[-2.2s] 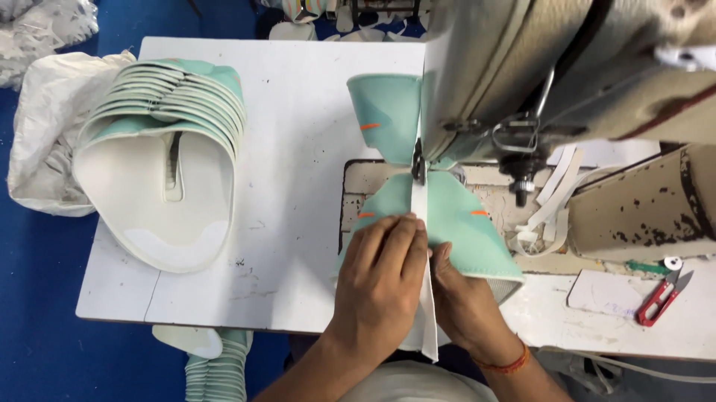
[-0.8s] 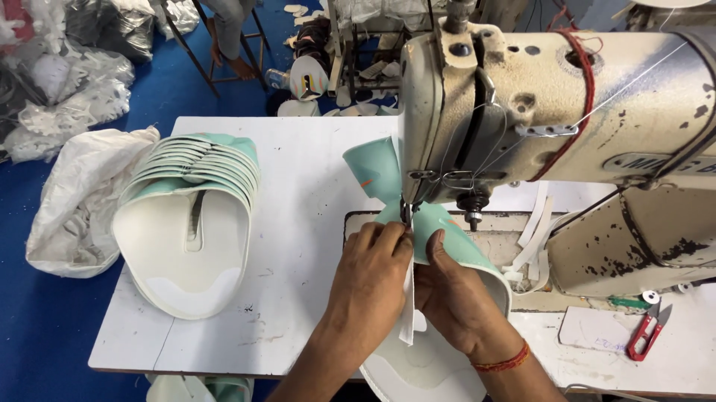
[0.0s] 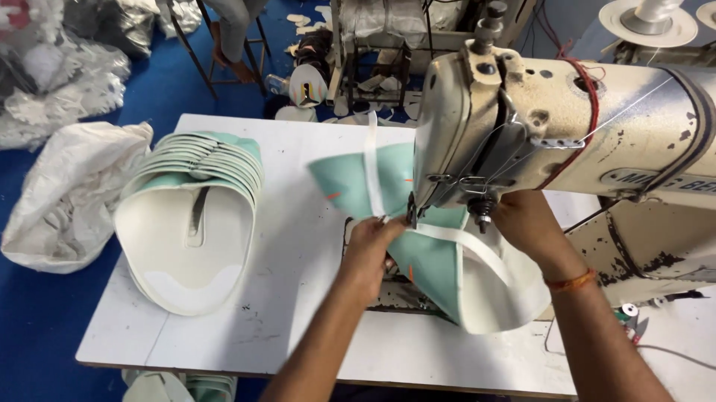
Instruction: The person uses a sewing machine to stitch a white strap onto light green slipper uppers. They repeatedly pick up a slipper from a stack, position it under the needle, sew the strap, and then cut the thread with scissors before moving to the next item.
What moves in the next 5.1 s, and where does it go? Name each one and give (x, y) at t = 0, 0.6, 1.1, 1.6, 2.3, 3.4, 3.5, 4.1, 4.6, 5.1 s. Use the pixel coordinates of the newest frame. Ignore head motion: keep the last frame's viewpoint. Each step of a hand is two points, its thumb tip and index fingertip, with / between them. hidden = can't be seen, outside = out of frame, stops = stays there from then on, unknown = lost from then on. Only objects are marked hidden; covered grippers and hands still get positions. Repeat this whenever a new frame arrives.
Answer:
light green slipper upper: (360, 182) (299, 231) (309, 216) (305, 222) (306, 245) (323, 267) (320, 271) (320, 276) (263, 69) hidden
light green slipper upper: (453, 274) (447, 251) (446, 235) (447, 235) (427, 220) (427, 220) (427, 220) (427, 220) (427, 220) (392, 204)
white strap: (464, 240) (441, 215) (449, 213) (446, 211) (405, 235) stops
green thread snips: hidden (416, 275) (416, 275) (416, 275) (416, 275) (418, 285) (429, 285) (400, 267) (414, 296) (418, 313)
left hand: (406, 221)/(408, 228) (405, 228)/(397, 240) (403, 217)/(398, 230) (401, 219)/(400, 232) (450, 302)/(440, 269) (382, 285)/(380, 268) (378, 283)/(377, 266) (378, 288)/(379, 266) (248, 165)/(240, 162) (402, 238)/(403, 248)
right hand: (493, 205)/(495, 218) (422, 291)/(438, 211) (406, 278)/(428, 212) (405, 274)/(425, 209) (458, 241)/(488, 204) (412, 283)/(413, 301) (425, 276)/(420, 299) (397, 271)/(401, 289) (411, 301)/(418, 287) (431, 274)/(417, 240)

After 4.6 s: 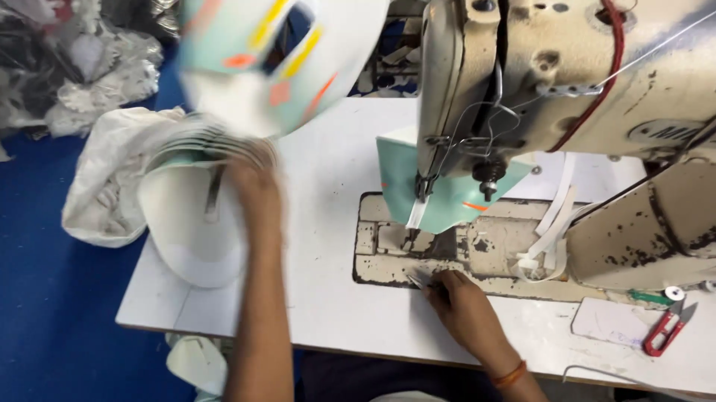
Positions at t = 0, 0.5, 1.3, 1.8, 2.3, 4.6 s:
light green slipper upper: (431, 195) (402, 191) (389, 174) (386, 171) (390, 182) (390, 182)
green thread snips: (431, 286) (437, 301) stops
left hand: (262, 158)/(255, 155) (416, 227)/(418, 237) (404, 200)/(409, 222) (405, 196)/(409, 222) (386, 213)/(387, 225) (379, 339)/(381, 316)
right hand: (428, 291)/(436, 277) (445, 263)/(430, 228) (463, 237)/(431, 204) unknown

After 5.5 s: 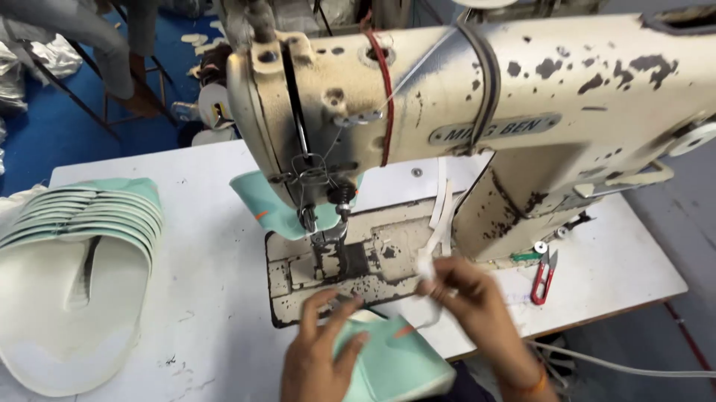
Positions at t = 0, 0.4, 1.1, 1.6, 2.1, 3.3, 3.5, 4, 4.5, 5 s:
light green slipper upper: (392, 360) (398, 360) (387, 362) (353, 382) (359, 395) outside outside (352, 364) (339, 286) (340, 279)
white strap: (427, 285) (389, 294) (393, 337) (382, 398) (377, 392) (375, 401) outside (356, 357) (334, 292) (327, 280)
left hand: (363, 335)/(358, 295) (398, 341)/(389, 316) (368, 337)/(358, 296) (357, 345)/(352, 326) (366, 351)/(366, 333) (363, 363)/(360, 357) (364, 367)/(361, 360) (339, 317)/(340, 316) (314, 238)/(315, 240) (313, 234)/(315, 234)
right hand: (428, 287)/(421, 274) (391, 313)/(393, 309) (426, 313)/(430, 308) (389, 390)/(391, 377) (383, 354)/(392, 341) (385, 363)/(385, 345) (388, 362)/(386, 347) (363, 315)/(375, 297) (348, 254)/(369, 255) (326, 229)/(334, 212)

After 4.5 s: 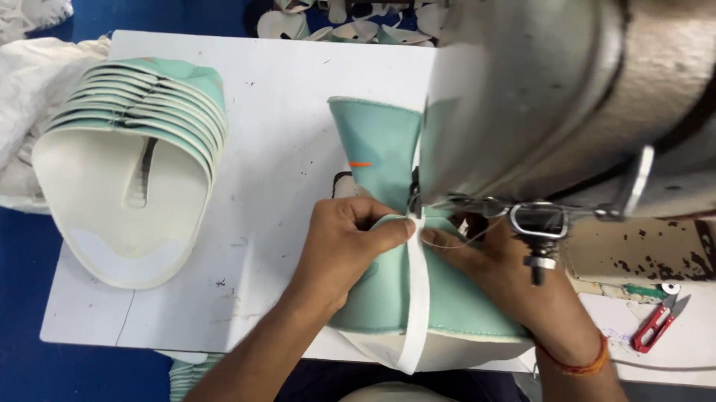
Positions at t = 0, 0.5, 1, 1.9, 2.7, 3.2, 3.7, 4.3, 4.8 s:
light green slipper upper: (425, 290) (435, 292) (440, 291) (453, 290) (451, 269) (443, 263) (455, 256) stops
white strap: (417, 296) (417, 288) (420, 286) (407, 294) (402, 308) (410, 250) (419, 298) (418, 293) hidden
left hand: (411, 228)/(407, 227) (412, 223)/(410, 219) (419, 236)/(417, 223) (384, 278)/(413, 232) (396, 273)/(403, 253) (409, 305)/(411, 262) (399, 268)/(414, 233) (391, 268)/(411, 231) (405, 261)/(412, 222)
right hand: (440, 247)/(464, 252) (433, 225)/(445, 199) outside (441, 275)/(428, 238) (451, 277)/(428, 281) (442, 271)/(411, 256) (448, 225)/(417, 220) (458, 227)/(415, 246) (521, 242)/(447, 249)

